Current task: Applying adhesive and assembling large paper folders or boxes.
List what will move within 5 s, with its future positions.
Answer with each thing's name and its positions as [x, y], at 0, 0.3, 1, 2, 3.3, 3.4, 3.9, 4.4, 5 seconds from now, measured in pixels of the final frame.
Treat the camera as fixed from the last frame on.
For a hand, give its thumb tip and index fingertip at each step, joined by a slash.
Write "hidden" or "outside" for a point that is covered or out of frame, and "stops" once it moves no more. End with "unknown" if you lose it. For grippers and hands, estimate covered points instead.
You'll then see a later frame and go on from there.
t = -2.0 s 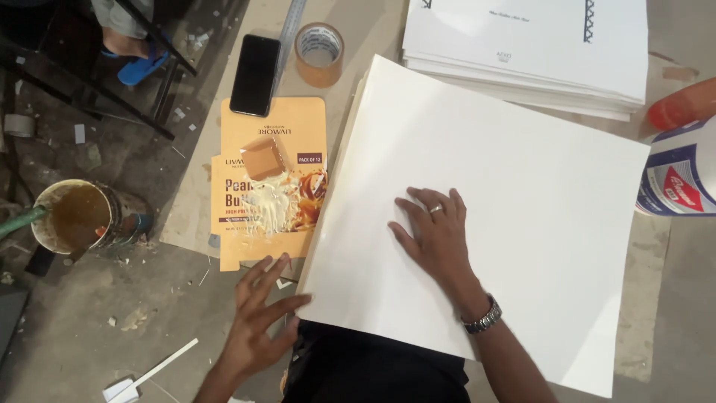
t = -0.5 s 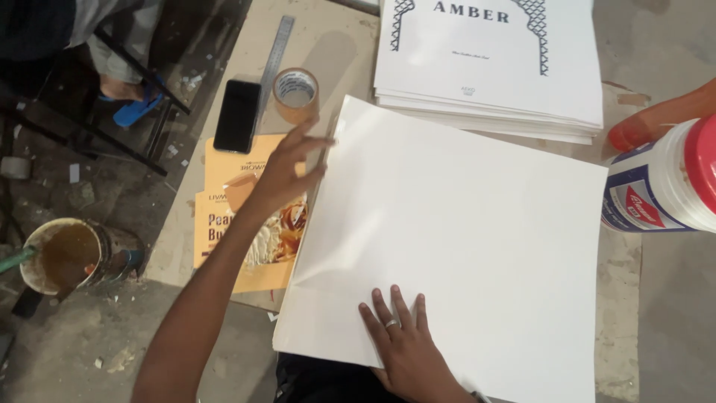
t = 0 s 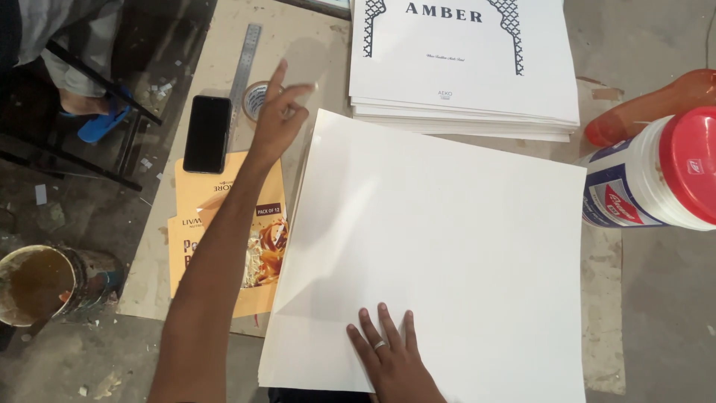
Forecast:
large white paper folder with AMBER print: [434, 271] [428, 248] [457, 116] [426, 46] [458, 63] stops
left hand: [304, 114]/[313, 88] [273, 201]/[251, 152] [382, 340]/[358, 304] [377, 343]/[356, 307] [373, 342]/[347, 299] [365, 335]/[338, 295] [242, 287]/[224, 265] [242, 289]/[231, 274] [206, 280]/[218, 265]
right hand: [358, 384]/[352, 324] [375, 350]/[349, 311] [408, 143]/[406, 128] [398, 119]/[421, 109] [353, 232]/[358, 208] [351, 246]/[357, 219] [349, 255]/[355, 222] [347, 255]/[345, 232] [347, 255]/[362, 218]

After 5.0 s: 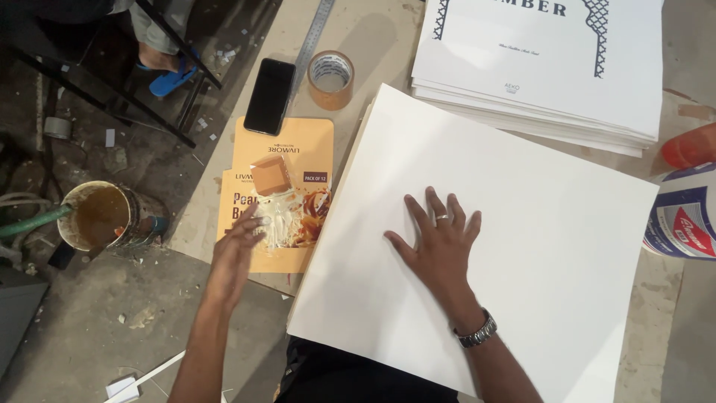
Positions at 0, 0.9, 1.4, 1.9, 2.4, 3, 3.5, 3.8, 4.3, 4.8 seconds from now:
left hand: [251, 237]/[263, 225] [220, 257]/[213, 243] [272, 186]/[288, 168] [371, 102]/[380, 90] [372, 101]/[379, 92] [369, 99]/[377, 92] [370, 96]/[381, 89] [367, 107]/[375, 103] [338, 184]/[348, 177] [301, 299]/[310, 295]

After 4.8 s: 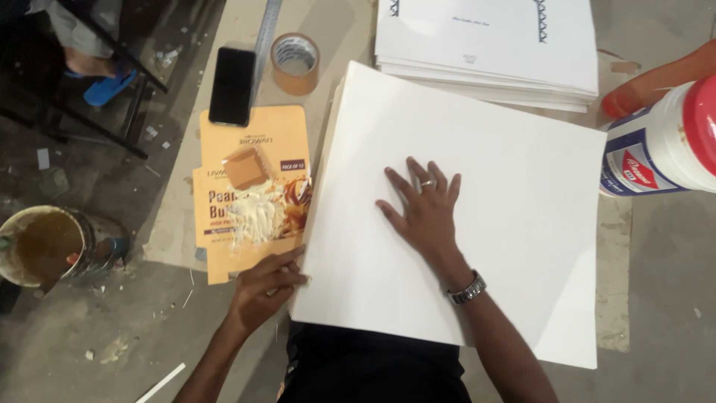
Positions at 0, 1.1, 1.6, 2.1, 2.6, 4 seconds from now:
left hand: [293, 283]/[302, 277] [275, 318]/[292, 305] [339, 81]/[352, 66] [330, 96]/[346, 82] [330, 105]/[345, 94] [275, 313]/[295, 318]

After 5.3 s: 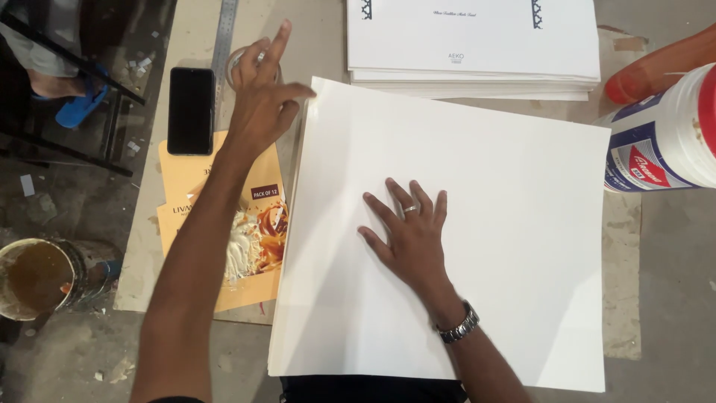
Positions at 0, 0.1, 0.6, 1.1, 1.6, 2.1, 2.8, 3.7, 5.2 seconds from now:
large white paper folder with AMBER print: [447, 237] [447, 237] [447, 237] [447, 266] [455, 258] [511, 88] [487, 15] outside [477, 34]
left hand: [290, 104]/[310, 101] [293, 123]/[309, 127] [322, 313]/[330, 293] [374, 385]/[388, 326] [365, 389]/[390, 319] [373, 328]/[373, 293] [376, 330]/[371, 298] [371, 328]/[365, 296] [250, 270]/[232, 246]
right hand: [361, 232]/[367, 199] [361, 232]/[367, 199] [375, 232]/[375, 211] [389, 379]/[393, 322] [388, 393]/[390, 321] [431, 189]/[423, 159] [404, 73]/[419, 66] [393, 98]/[411, 75] [357, 235]/[356, 213]

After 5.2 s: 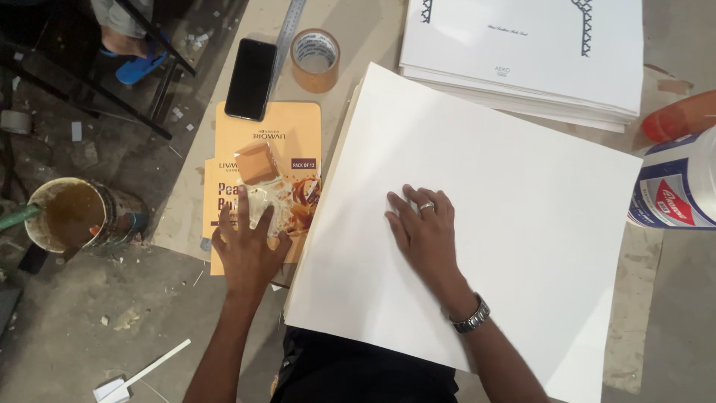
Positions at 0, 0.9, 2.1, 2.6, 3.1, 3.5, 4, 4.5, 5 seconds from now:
left hand: [281, 235]/[268, 210] [350, 95]/[359, 73] [345, 68]/[351, 39] [379, 141]/[391, 93] [357, 89]/[373, 64] [363, 85]/[371, 72] [362, 78]/[368, 73] [357, 82]/[366, 75] [356, 87]/[368, 75]
right hand: [388, 216]/[391, 196] [374, 226]/[388, 188] stops

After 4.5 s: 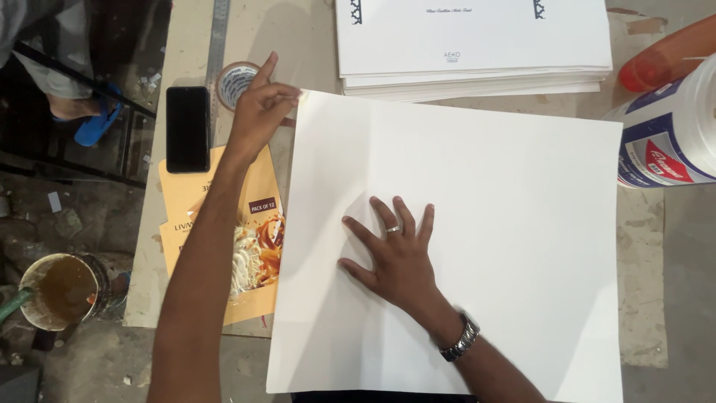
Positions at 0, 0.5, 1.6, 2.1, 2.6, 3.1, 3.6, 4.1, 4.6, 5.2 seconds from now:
left hand: [291, 104]/[300, 93] [290, 111]/[301, 94] [274, 355]/[280, 352] [271, 344]/[281, 336] [255, 369]/[267, 343] [243, 400]/[258, 381] [286, 108]/[303, 82] [291, 117]/[311, 101] [292, 304]/[294, 276] outside/[377, 359]
right hand: [342, 262]/[347, 220] [341, 262]/[347, 220] [350, 258]/[357, 219] [351, 256]/[358, 218] [348, 255]/[355, 219] [347, 255]/[353, 218] [350, 261]/[356, 222] [351, 257]/[357, 218] [356, 255]/[361, 218] [361, 275]/[365, 235]

